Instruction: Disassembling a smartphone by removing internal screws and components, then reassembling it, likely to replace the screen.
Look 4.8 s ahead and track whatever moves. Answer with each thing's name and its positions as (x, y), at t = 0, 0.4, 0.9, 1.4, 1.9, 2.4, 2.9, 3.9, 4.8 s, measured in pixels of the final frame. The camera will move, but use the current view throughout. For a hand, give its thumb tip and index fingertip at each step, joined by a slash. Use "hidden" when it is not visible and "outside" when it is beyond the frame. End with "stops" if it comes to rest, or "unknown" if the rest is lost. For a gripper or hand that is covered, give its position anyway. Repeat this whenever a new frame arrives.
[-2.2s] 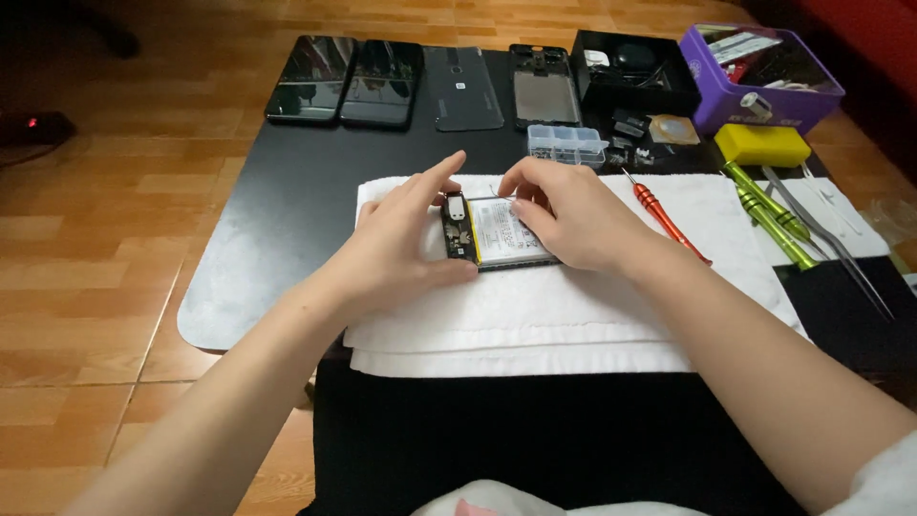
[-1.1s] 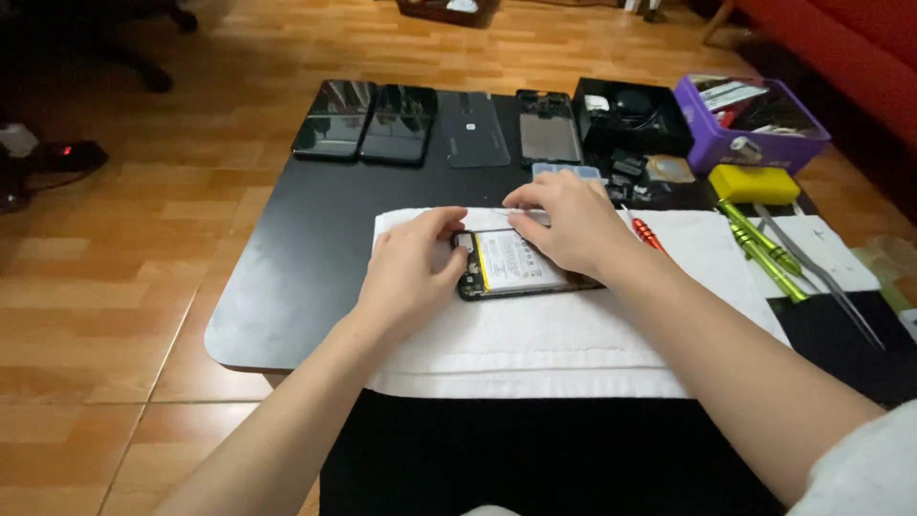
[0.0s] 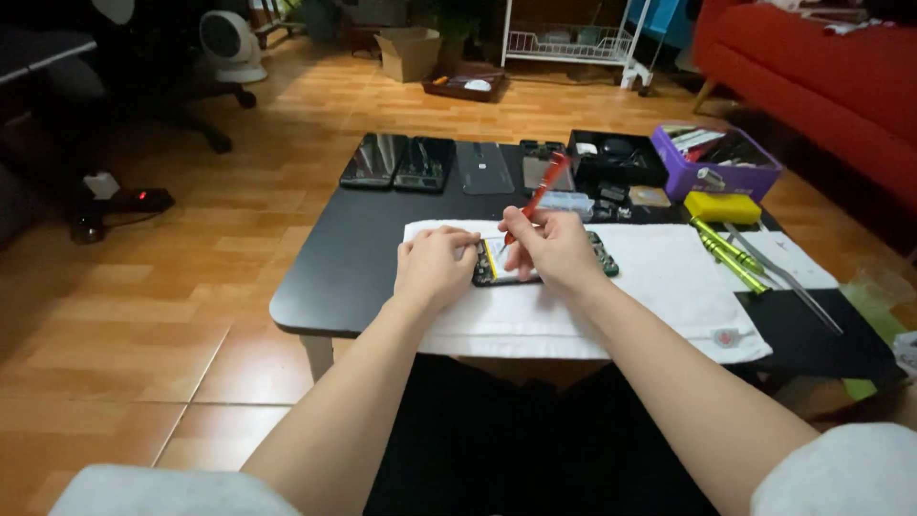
red precision screwdriver: (534, 201) (541, 229) (535, 233) (489, 226) (520, 234) (508, 236) (495, 233) (536, 257) (488, 260)
left hand: (473, 248)/(479, 242) (481, 253)/(480, 242) (486, 253)/(481, 247) (481, 260)/(479, 255) (500, 281)/(500, 272) (503, 273)/(491, 272) (500, 275)/(490, 274) (507, 287)/(495, 282) (491, 282)/(491, 273)
right hand: (507, 208)/(505, 232) (509, 230)/(508, 246) (499, 237)/(507, 255) (477, 237)/(482, 244) (493, 239)/(489, 225) (480, 247)/(505, 236) (486, 242)/(488, 238) (501, 268)/(501, 266) (481, 262)/(490, 257)

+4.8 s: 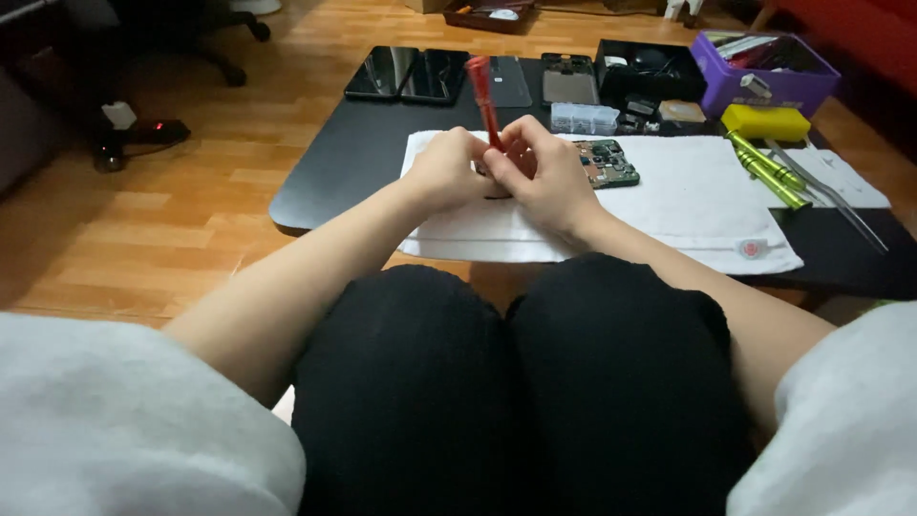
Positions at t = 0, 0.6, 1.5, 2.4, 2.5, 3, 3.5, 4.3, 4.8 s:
red precision screwdriver: (490, 118) (533, 110) (515, 116) (508, 117) (502, 120) (514, 113) (510, 114) (514, 110) (519, 114)
left hand: (501, 183)/(502, 176) (470, 175)/(484, 152) (501, 184)/(504, 170) (512, 189)/(509, 183) stops
right hand: (488, 152)/(499, 148) (513, 137)/(510, 152) (491, 172)/(502, 153) (507, 151)/(497, 147) (494, 160)/(494, 149) (503, 160)/(503, 148) (490, 161)/(517, 143) (506, 155)/(500, 144) (566, 142)/(566, 138)

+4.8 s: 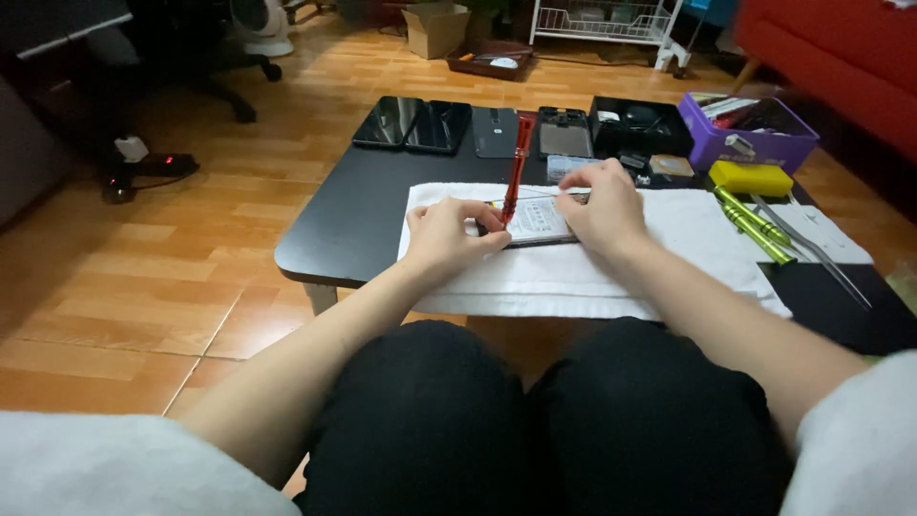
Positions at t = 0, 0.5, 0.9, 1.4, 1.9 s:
red precision screwdriver: (517, 172) (490, 175) (535, 172) (510, 170) (512, 169)
right hand: (562, 197)/(563, 192) (566, 209)/(567, 216) (526, 163)/(524, 165) (536, 191)/(518, 163) (498, 216)/(498, 213)

